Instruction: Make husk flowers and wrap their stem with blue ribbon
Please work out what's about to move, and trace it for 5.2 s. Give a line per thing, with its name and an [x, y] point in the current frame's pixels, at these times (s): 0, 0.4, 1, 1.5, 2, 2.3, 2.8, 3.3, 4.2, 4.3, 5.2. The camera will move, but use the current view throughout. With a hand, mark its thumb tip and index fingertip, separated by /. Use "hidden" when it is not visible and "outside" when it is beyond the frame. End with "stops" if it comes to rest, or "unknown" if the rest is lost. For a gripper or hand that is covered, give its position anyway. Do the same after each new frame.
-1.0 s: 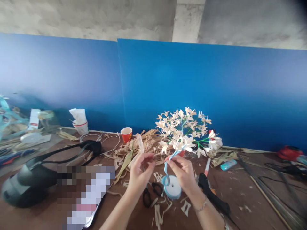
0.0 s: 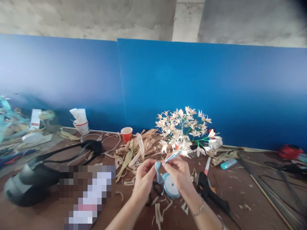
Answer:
white husk flower sprig on wire stem: [178, 151] [179, 152] [180, 158] hidden hidden hidden [167, 181] [153, 152] [155, 207] [155, 210] [159, 163]
light blue ribbon with its roll: [160, 175] [161, 177] [160, 178] [161, 181] [163, 176] [163, 176] [161, 174] [160, 165] [166, 189] [166, 190] [162, 193]
left hand: [158, 163]/[159, 166] [157, 165]/[160, 165] [154, 164]/[158, 164] [158, 168]/[160, 164] [161, 165]/[161, 166] [158, 163]/[159, 166] [156, 163]/[158, 166] [139, 153]/[142, 150] [160, 167]/[155, 173] [161, 169]/[157, 176] [154, 171]/[153, 158]
right hand: [163, 162]/[163, 165] [160, 163]/[161, 167] [166, 168]/[158, 160] [168, 170]/[162, 172] [165, 165]/[161, 166] [165, 165]/[160, 165] [168, 169]/[161, 164] [166, 173]/[171, 178] [163, 166]/[157, 160] [159, 169]/[154, 165] [159, 170]/[157, 165]

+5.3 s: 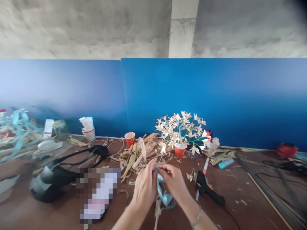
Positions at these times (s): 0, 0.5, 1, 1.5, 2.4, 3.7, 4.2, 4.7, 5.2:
white husk flower sprig on wire stem: [159, 164] [150, 191] [143, 210] [141, 211] [135, 175] [128, 169] [113, 153] [132, 171] [148, 195]
light blue ribbon with its roll: [163, 190] [162, 186] [163, 192] [164, 189] [168, 189] [165, 183] [163, 177] [162, 167] [165, 186]
left hand: [155, 171]/[156, 160] [158, 171]/[159, 158] [164, 180]/[163, 168] [164, 188]/[166, 170] [158, 181]/[167, 178] [147, 185]/[154, 186] [131, 168]/[141, 174] [138, 151]/[140, 143] [160, 170]/[158, 164]
right hand: [160, 169]/[157, 169] [170, 169]/[163, 162] [167, 185]/[163, 186] [169, 182]/[164, 184] [165, 177]/[169, 182] [176, 175]/[175, 170] [177, 182]/[178, 181] [173, 181]/[175, 179] [163, 165]/[159, 159]

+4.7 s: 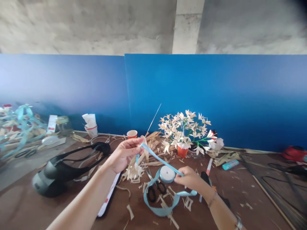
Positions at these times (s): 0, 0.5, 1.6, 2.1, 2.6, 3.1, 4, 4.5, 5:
white husk flower sprig on wire stem: [135, 169] [151, 194] [149, 195] [153, 183] [154, 188] [154, 190] [154, 191] stops
light blue ribbon with its roll: [165, 166] [168, 186] [165, 184] [164, 183] [164, 183] [164, 183] [162, 184] [164, 184] [165, 185]
left hand: [141, 150]/[143, 141] [163, 169]/[161, 163] [159, 167]/[155, 163] [160, 165]/[153, 164] [162, 165]/[163, 168] [162, 164]/[161, 168] [163, 165]/[165, 166] [162, 167]/[164, 167] [164, 170]/[165, 168]
right hand: [176, 181]/[177, 179] [166, 165]/[162, 158] [162, 165]/[161, 168] [161, 163]/[162, 167] [162, 162]/[162, 165] [161, 163]/[161, 165] [162, 161]/[162, 164] [162, 162]/[162, 166] [165, 166]/[164, 170]

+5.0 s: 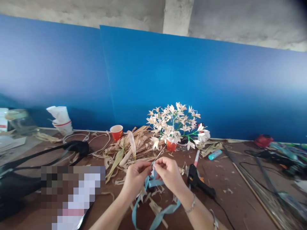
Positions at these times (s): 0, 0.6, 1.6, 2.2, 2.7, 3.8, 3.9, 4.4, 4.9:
white husk flower sprig on wire stem: [143, 192] [143, 203] [142, 203] [142, 201] [140, 199] [139, 203] stops
light blue ribbon with its roll: [153, 183] [158, 191] [158, 191] [156, 188] [159, 184] [157, 188] stops
black hot glue gun: [198, 181] [198, 181] [198, 181] [198, 181] [198, 181] [174, 182] stops
left hand: [153, 167]/[154, 164] [161, 174]/[159, 174] [162, 175]/[161, 177] [157, 169]/[156, 171] [156, 169]/[156, 170] [158, 172]/[158, 174] stops
right hand: [153, 163]/[153, 167] [163, 162]/[160, 165] [161, 169]/[160, 173] [159, 167]/[158, 168] [182, 174]/[177, 168] [177, 184]/[170, 181] stops

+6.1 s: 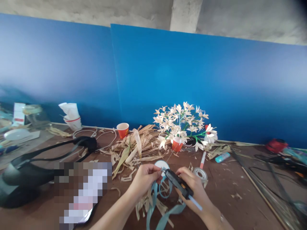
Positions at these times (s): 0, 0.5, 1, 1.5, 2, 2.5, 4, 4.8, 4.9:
white husk flower sprig on wire stem: [143, 202] [143, 202] [144, 198] [144, 197] [144, 199] hidden [135, 168] [138, 161] [142, 157]
light blue ribbon with its roll: [162, 188] [162, 189] [165, 185] [165, 184] [162, 180] [155, 194] [166, 194] [167, 191] [168, 191]
black hot glue gun: [179, 183] [180, 186] [206, 184] [202, 175] [205, 179] stops
right hand: [180, 183]/[176, 183] [180, 186]/[176, 184] [205, 189]/[202, 182] [209, 185]/[205, 172] [168, 179]/[172, 160] [171, 176]/[166, 177] [174, 172]/[170, 172] [169, 170]/[167, 174] [168, 171]/[166, 174]

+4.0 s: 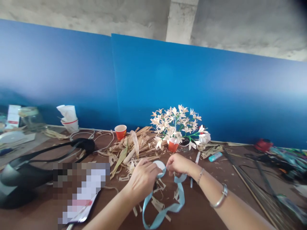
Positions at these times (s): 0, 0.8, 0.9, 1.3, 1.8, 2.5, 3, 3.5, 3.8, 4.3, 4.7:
white husk flower sprig on wire stem: [133, 167] [136, 161] [139, 157] [146, 150] [150, 147] [156, 146] [150, 148] [155, 153] [154, 155] stops
light blue ribbon with its roll: [162, 192] [163, 189] [164, 188] [164, 188] [163, 189] [154, 181] [151, 184] [154, 194] [155, 196] [152, 191] [151, 191]
left hand: [156, 172]/[162, 174] [158, 168]/[159, 173] [159, 168]/[160, 173] [160, 168]/[161, 168] [158, 167]/[162, 165] [147, 155]/[148, 158] [151, 157]/[150, 160] [154, 166]/[155, 167] [155, 168]/[157, 167] [150, 156]/[150, 160] [149, 156]/[148, 161]
right hand: [170, 171]/[166, 171] [165, 169]/[163, 172] [164, 170]/[163, 173] [163, 170]/[162, 173] [160, 168]/[159, 171] [156, 171]/[158, 174] [153, 171]/[154, 174] [153, 173]/[154, 177] [152, 175]/[154, 179] stops

